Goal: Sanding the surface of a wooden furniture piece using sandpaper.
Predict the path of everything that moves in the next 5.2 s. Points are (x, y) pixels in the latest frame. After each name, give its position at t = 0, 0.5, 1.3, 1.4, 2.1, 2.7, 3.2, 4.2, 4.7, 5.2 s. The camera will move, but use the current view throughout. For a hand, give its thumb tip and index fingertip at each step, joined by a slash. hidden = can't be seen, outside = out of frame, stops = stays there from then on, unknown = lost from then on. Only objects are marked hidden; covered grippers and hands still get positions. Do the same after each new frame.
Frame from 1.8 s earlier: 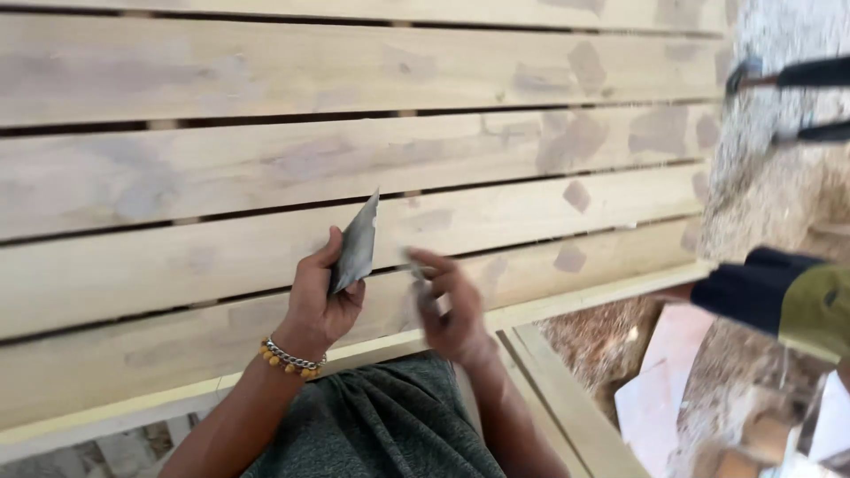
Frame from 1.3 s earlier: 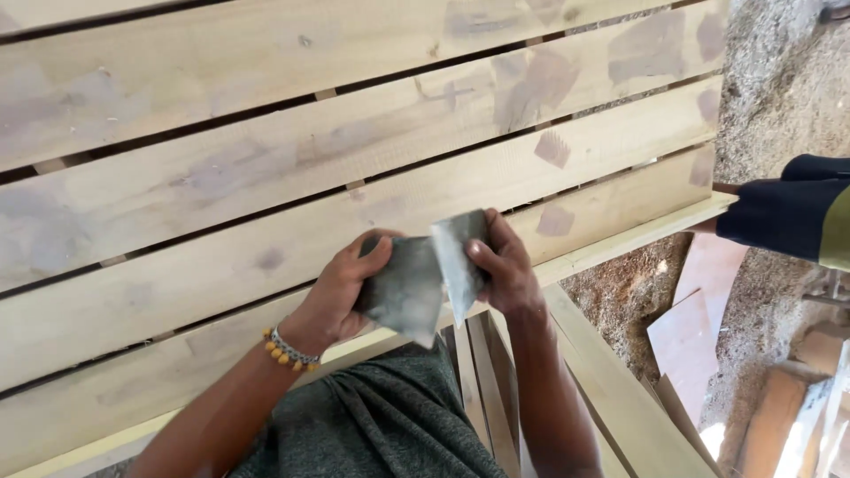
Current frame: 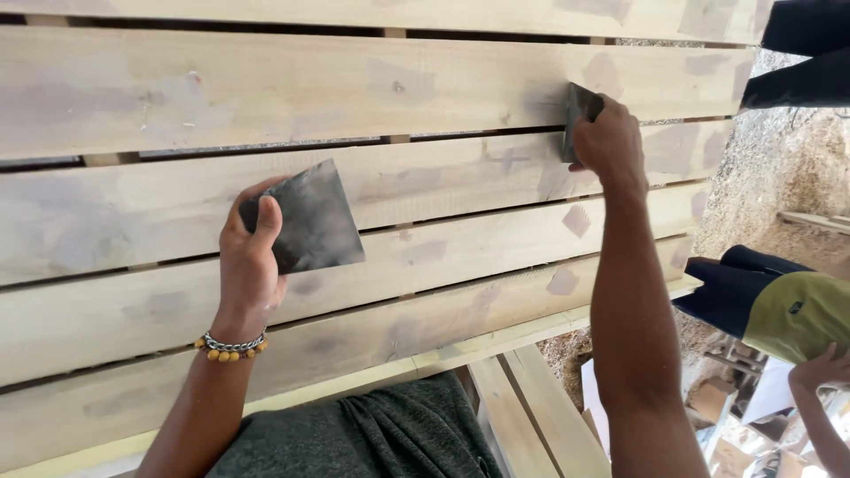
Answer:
wide metal scraper with black grip: (308, 220) (366, 218) (467, 280) (468, 289) (412, 267) (421, 272) (168, 367) outside outside outside
smaller metal scraper with black grip: (582, 119) (515, 177) (530, 292) (543, 301) (592, 232) (542, 190) (311, 331) outside outside outside
left hand: (270, 196)/(286, 184) (311, 197)/(348, 200) (450, 260)/(464, 231) (467, 274)/(478, 246) (392, 258)/(398, 221) (386, 247)/(411, 235) (85, 389)/(123, 337) outside outside outside
right hand: (584, 123)/(580, 112) (509, 185)/(514, 154) (522, 312)/(519, 277) (542, 316)/(542, 288) (592, 236)/(590, 215) (535, 225)/(544, 188) (324, 336)/(277, 308) outside outside outside

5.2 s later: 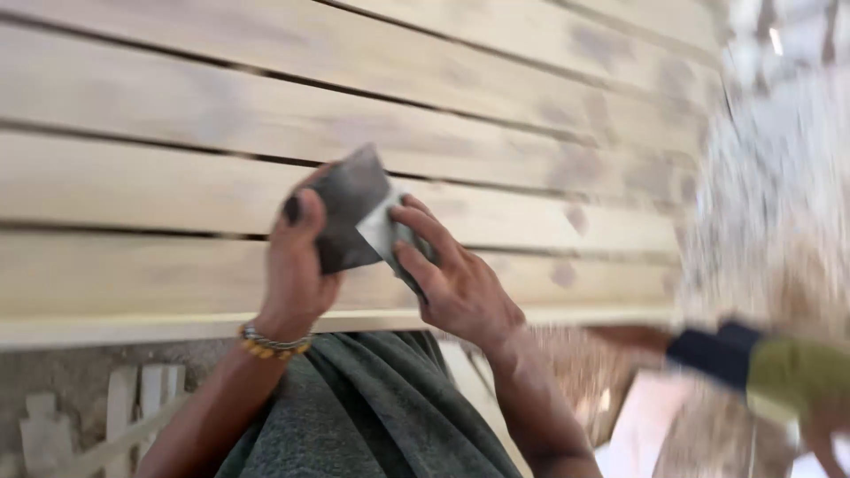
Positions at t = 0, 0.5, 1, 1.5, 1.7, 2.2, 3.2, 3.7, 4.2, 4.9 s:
wide metal scraper with black grip: (345, 206) (513, 210) (479, 143) (462, 222) (416, 253) (371, 282) (448, 289) (447, 288) (363, 329) (468, 275)
smaller metal scraper with black grip: (396, 239) (544, 234) (578, 210) (543, 140) (539, 117) (566, 176) (491, 269) (488, 262) (438, 202) (504, 272)
left hand: (307, 193)/(334, 170) (511, 185)/(511, 190) (469, 111)/(469, 109) (443, 212)/(440, 202) (396, 261)/(393, 246) (352, 292)/(346, 271) (417, 290)/(421, 269) (433, 289)/(426, 271) (335, 354)/(326, 328) (441, 270)/(454, 253)
right hand: (417, 256)/(401, 240) (537, 266)/(535, 237) (579, 231)/(574, 199) (557, 152)/(543, 128) (550, 135)/(536, 113) (574, 190)/(559, 169) (511, 292)/(484, 284) (516, 285)/(476, 291) (453, 202)/(425, 192) (527, 300)/(497, 285)

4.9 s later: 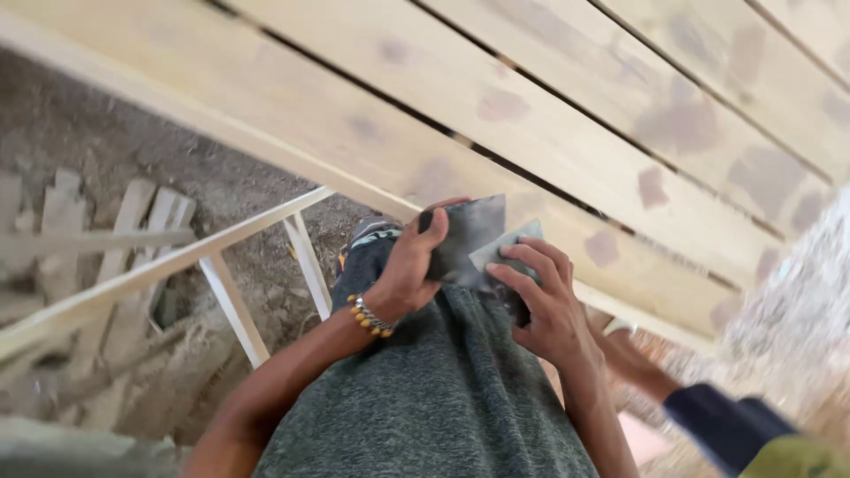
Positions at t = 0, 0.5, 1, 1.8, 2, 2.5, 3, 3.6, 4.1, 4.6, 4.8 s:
wide metal scraper with black grip: (465, 238) (532, 272) (682, 257) (670, 291) (666, 285) (664, 279) (788, 321) (717, 351) (719, 319) (752, 305) (762, 316)
smaller metal scraper with black grip: (510, 263) (574, 313) (723, 384) (758, 286) (747, 304) (749, 290) (832, 326) (818, 218) (834, 218) (826, 195) (762, 177)
left hand: (437, 207)/(467, 204) (538, 260)/(543, 249) (701, 231)/(691, 209) (672, 277)/(656, 260) (666, 268)/(651, 257) (658, 263)/(646, 249) (780, 301)/(775, 289) (714, 375)/(691, 346) (697, 329)/(690, 305) (729, 321)/(725, 301) (743, 340)/(739, 319)
right hand: (514, 314)/(492, 270) (539, 355)/(560, 306) (704, 382)/(728, 373) (756, 315)/(763, 280) (748, 326)/(752, 296) (744, 315)/(756, 281) (810, 343)/(830, 328) (824, 238)/(820, 219) outside/(825, 209) outside/(810, 197) (803, 167)/(755, 179)

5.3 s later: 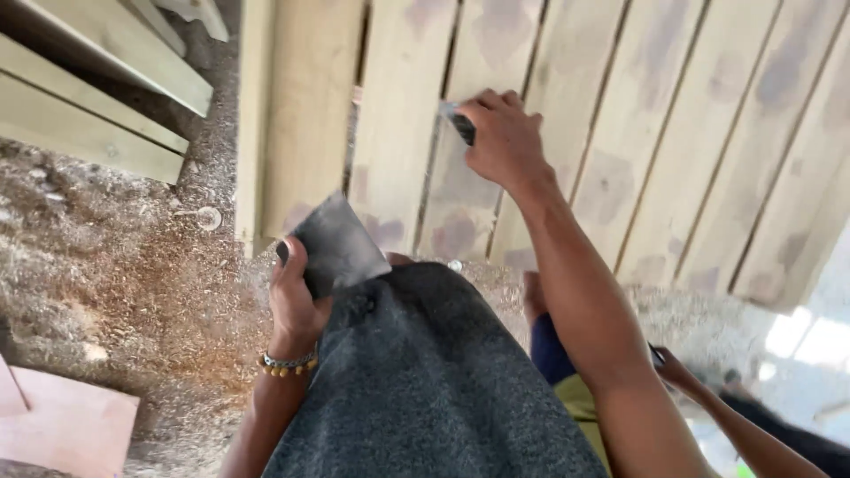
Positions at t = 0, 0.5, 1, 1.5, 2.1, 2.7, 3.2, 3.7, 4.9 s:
wide metal scraper with black grip: (335, 248) (475, 226) (649, 275) (552, 238) (578, 238) (573, 276) (694, 284) outside (828, 323)
smaller metal scraper with black grip: (460, 122) (497, 265) (710, 299) (688, 323) (746, 299) (728, 239) (813, 299) outside outside
left hand: (287, 240)/(312, 241) (453, 196)/(478, 201) (655, 251)/(651, 248) (534, 246)/(527, 267) (563, 229)/(557, 212) (565, 266)/(556, 256) (674, 260)/(675, 259) (833, 291)/(835, 280) (801, 317)/(812, 299)
right hand: (479, 148)/(459, 114) (470, 316)/(486, 271) (685, 321)/(706, 298) (698, 368)/(682, 333) (747, 313)/(746, 285) (745, 261)/(728, 231) (809, 308)/(832, 294) outside outside

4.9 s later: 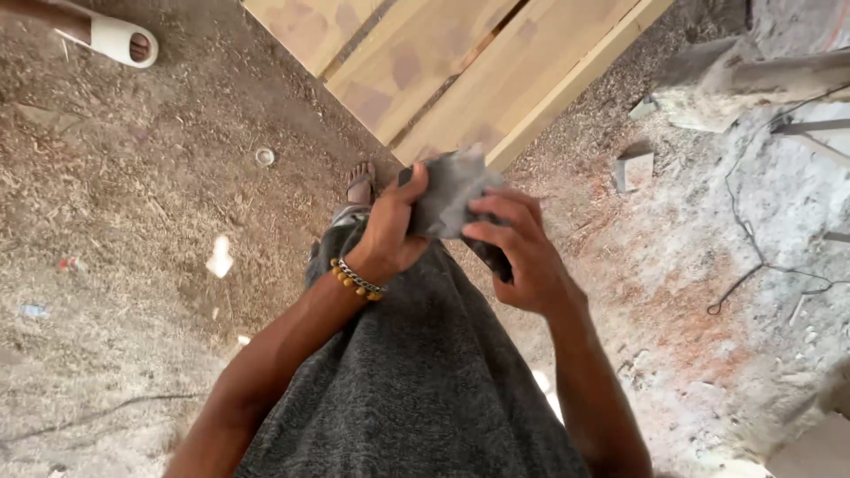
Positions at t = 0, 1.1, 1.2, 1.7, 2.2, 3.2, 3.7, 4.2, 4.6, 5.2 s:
wide metal scraper with black grip: (444, 195) (368, 268) (391, 273) (506, 227) (636, 126) outside outside outside outside outside
smaller metal scraper with black grip: (489, 228) (500, 196) (518, 204) (600, 243) (751, 92) outside outside outside outside outside
left hand: (416, 161)/(446, 160) (329, 284)/(336, 257) (351, 285)/(360, 266) (476, 221)/(488, 201) (615, 95)/(624, 81) outside outside outside outside outside
right hand: (487, 250)/(475, 229) (514, 229)/(481, 212) (521, 227)/(488, 210) (594, 270)/(586, 262) (738, 133)/(733, 100) outside outside outside outside outside

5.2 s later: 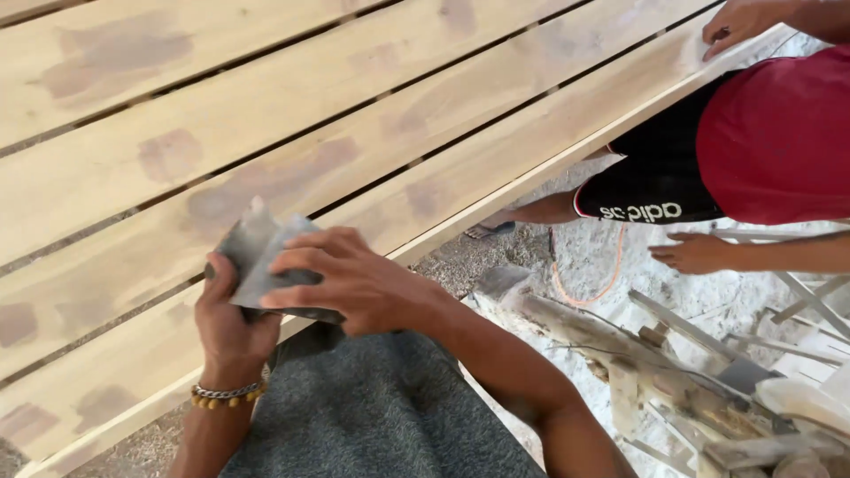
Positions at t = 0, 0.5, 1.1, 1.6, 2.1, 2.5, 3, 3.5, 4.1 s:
wide metal scraper with black grip: (247, 246) (566, 230) (669, 107) (726, 14) outside (743, 81) (749, 110) (757, 108) (752, 102)
smaller metal scraper with black grip: (290, 272) (657, 217) (729, 132) (766, 16) outside (706, 33) (710, 33) (712, 40) (718, 31)
left hand: (210, 254)/(246, 233) (546, 186)/(554, 193) (665, 77)/(658, 92) outside outside (744, 88)/(710, 86) (751, 123)/(719, 119) (759, 122)/(729, 117) (750, 115)/(727, 111)
right hand: (312, 319)/(264, 304) (662, 213)/(663, 191) (723, 146)/(733, 129) (764, 48)/(761, 7) (766, 12)/(740, 3) (725, 46)/(708, 56) (727, 29)/(703, 53) (732, 39)/(707, 63) (733, 34)/(710, 60)

